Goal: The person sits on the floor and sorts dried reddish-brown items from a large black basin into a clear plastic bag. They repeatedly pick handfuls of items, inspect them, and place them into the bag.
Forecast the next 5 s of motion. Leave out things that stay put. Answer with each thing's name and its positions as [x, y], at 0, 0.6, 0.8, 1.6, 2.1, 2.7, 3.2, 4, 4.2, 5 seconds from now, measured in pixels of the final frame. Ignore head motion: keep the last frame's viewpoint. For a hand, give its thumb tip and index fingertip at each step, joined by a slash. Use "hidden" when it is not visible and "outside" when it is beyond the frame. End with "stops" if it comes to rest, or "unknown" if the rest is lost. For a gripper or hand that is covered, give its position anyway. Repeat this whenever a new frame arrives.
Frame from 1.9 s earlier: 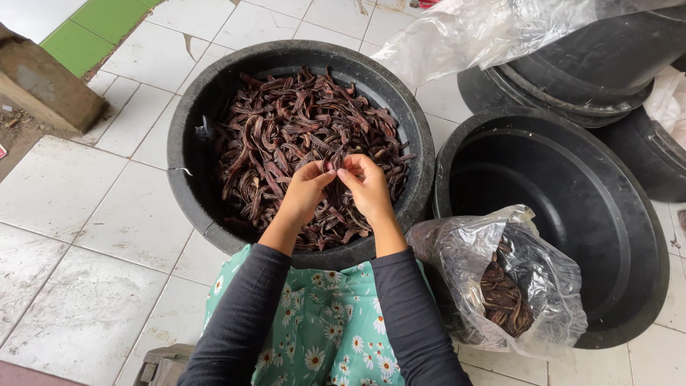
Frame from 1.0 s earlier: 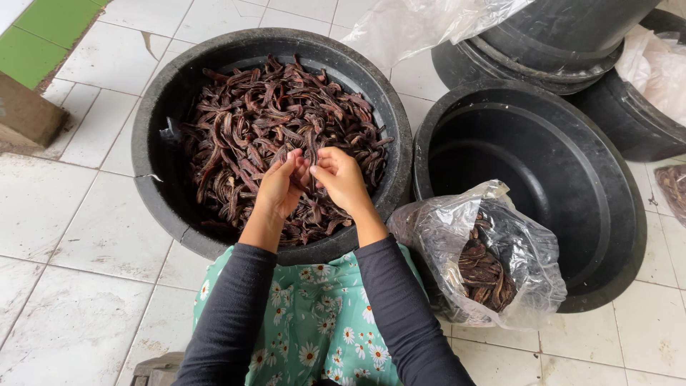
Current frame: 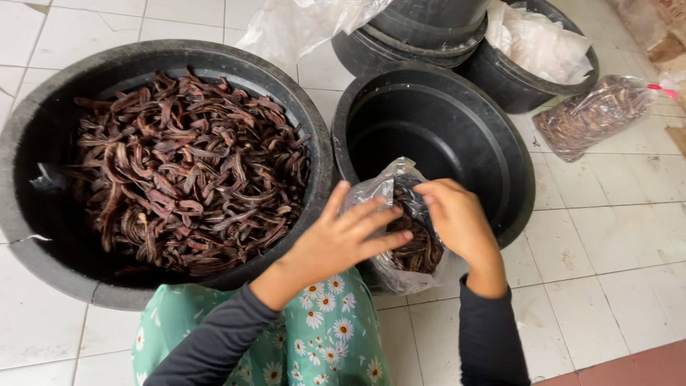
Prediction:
open clear plastic bag of dried strips: [401, 229] [405, 230] [406, 228] [400, 228] [417, 221] stops
bunch of dried reddish-brown strips: hidden [398, 230] [400, 230] [455, 195] [283, 165] [216, 174] [211, 184] [222, 180] [227, 183] [216, 178]
left hand: [370, 241]/[403, 231] [365, 274]/[362, 269] [363, 274]/[361, 270] [367, 275]/[388, 239] [289, 178]/[301, 167] [218, 172]/[225, 168] [212, 173]/[219, 168] [234, 190]/[234, 183] [244, 195]/[239, 186] [239, 197]/[225, 181]
right hand: [427, 200]/[419, 188] [412, 268]/[394, 229] [413, 268]/[397, 230] [441, 213]/[440, 191] [283, 197]/[286, 157] [240, 173]/[241, 170] [243, 179]/[248, 146] [268, 150]/[273, 135] [240, 180]/[241, 165] [233, 175]/[237, 157]

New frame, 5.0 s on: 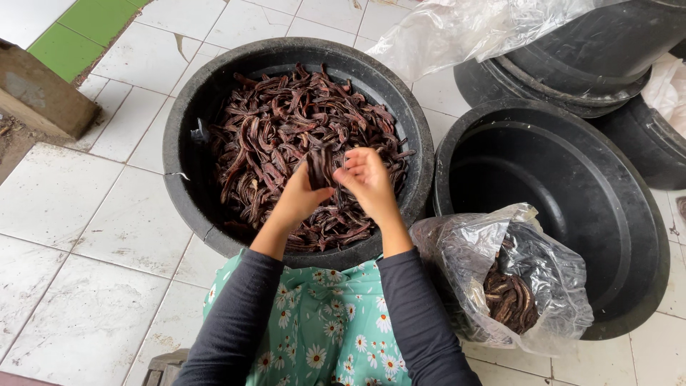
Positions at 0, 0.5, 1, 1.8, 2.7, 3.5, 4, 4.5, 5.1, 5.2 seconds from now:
bunch of dried reddish-brown strips: [319, 168] [319, 191] [313, 165] [314, 177] [321, 163] [289, 149] [301, 156] [307, 158] [327, 160] [331, 158]
left hand: [333, 192]/[326, 173] [327, 195]/[333, 185] [321, 168]/[323, 168] [316, 168]/[317, 168] [305, 157]/[332, 161] [304, 157]/[300, 152] [299, 153]/[306, 154] [323, 169]/[318, 159] [324, 169]/[327, 165] [324, 169]/[323, 161]
right hand: [338, 171]/[347, 155] [385, 153]/[379, 147] [330, 187]/[330, 167] [327, 198]/[333, 170] [323, 183]/[334, 164] [353, 160]/[384, 140] [386, 154]/[386, 150] [354, 161]/[371, 136] [341, 173]/[341, 159] [335, 173]/[335, 163]

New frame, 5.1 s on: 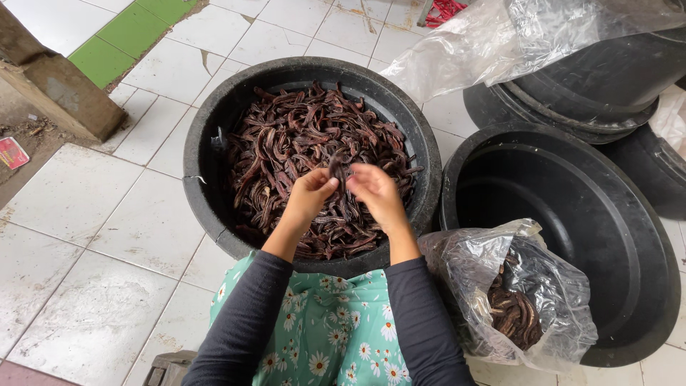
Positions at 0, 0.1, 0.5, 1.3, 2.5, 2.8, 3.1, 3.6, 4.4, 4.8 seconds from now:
bunch of dried reddish-brown strips: hidden hidden hidden hidden [509, 292] [577, 297] [600, 241] [383, 172] [364, 183] [348, 183]
left hand: [336, 180]/[339, 176] [336, 180]/[335, 172] [313, 164]/[314, 158] [335, 182]/[329, 171] [340, 185]/[334, 175] [345, 188]/[341, 178] [355, 192]/[364, 179] [318, 166]/[326, 158] [309, 166]/[291, 146] [337, 169]/[360, 187]
right hand: [352, 185]/[352, 171] [346, 184]/[346, 175] [410, 180]/[420, 167] [475, 277]/[487, 243] [482, 284]/[493, 258] [554, 299]/[566, 282] [591, 253]/[592, 227] [378, 175]/[372, 167] [357, 196]/[358, 177] [357, 188]/[354, 167]

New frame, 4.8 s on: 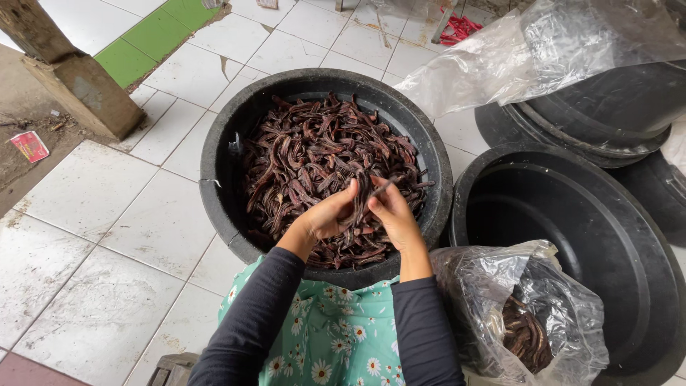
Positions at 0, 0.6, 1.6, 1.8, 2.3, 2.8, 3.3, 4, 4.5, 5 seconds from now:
bunch of dried reddish-brown strips: [362, 195] [337, 190] [348, 195] [334, 182] [337, 187] [341, 186] [299, 171] [333, 193] [331, 186] [338, 196]
left hand: [352, 181]/[373, 200] [332, 176]/[340, 180] [351, 210]/[351, 193] [346, 199]/[339, 184] [342, 204]/[339, 185] [338, 188]/[342, 186] [300, 161]/[308, 162] [338, 207]/[345, 181] [332, 192]/[339, 173] [338, 213]/[351, 184]
right hand: [371, 201]/[368, 180] [375, 191]/[393, 172] [432, 182]/[433, 178] [390, 189]/[411, 170] [353, 201]/[355, 189] [345, 206]/[349, 197] [363, 200]/[379, 184] [375, 190]/[372, 189] [356, 207]/[354, 202] [379, 191]/[378, 189]

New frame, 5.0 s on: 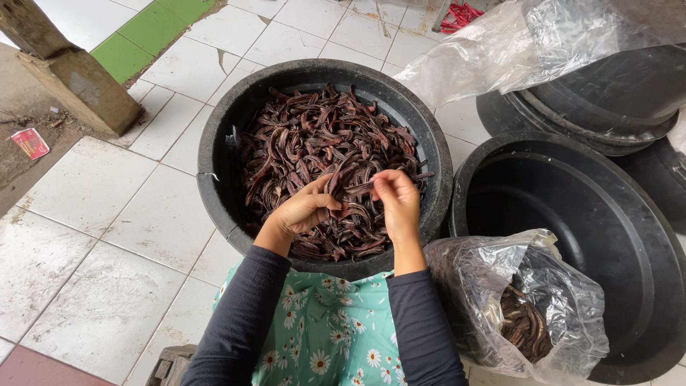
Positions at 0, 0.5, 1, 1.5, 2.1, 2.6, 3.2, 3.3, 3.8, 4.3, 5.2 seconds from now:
bunch of dried reddish-brown strips: [336, 187] [323, 177] [329, 186] [324, 185] [334, 185] [325, 176] [337, 190] [334, 194] [322, 180] [339, 187] [343, 187]
left hand: [336, 203]/[348, 174] [318, 167]/[328, 161] [321, 171]/[333, 171] [314, 164]/[332, 166] [339, 208]/[347, 178] [319, 171]/[332, 162] [336, 186]/[343, 178] [331, 187]/[344, 184] [315, 164]/[334, 165] [333, 176]/[346, 170] [342, 182]/[340, 167]
right hand: [377, 180]/[376, 178] [395, 175]/[398, 169] [380, 176]/[380, 172] [326, 217]/[330, 193] [359, 193]/[353, 190] [408, 173]/[413, 164] [354, 195]/[350, 191] [363, 187]/[358, 183] [367, 182]/[383, 163] [339, 207]/[348, 191] [345, 198]/[347, 192]

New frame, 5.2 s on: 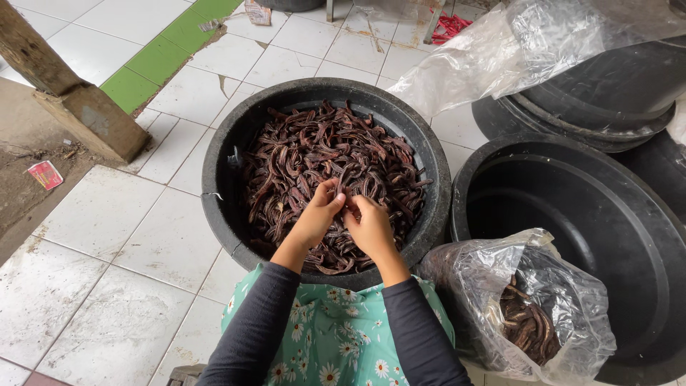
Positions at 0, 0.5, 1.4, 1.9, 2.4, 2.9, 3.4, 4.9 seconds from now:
bunch of dried reddish-brown strips: [344, 199] [323, 185] [346, 194] [349, 198] [345, 196] [343, 200] [331, 206] [345, 199]
left hand: [343, 194]/[341, 181] [326, 190]/[328, 178] [345, 191]/[347, 188] [352, 198]/[351, 190] [350, 209]/[339, 191] [348, 212]/[342, 193] [332, 214]/[333, 217] [342, 190]/[346, 183]
right hand: [346, 210]/[348, 204] [384, 188]/[378, 187] [354, 209]/[354, 197] [357, 207]/[359, 206] [356, 205]/[358, 202] [369, 201]/[366, 195] [403, 190]/[394, 186] [353, 208]/[355, 198]

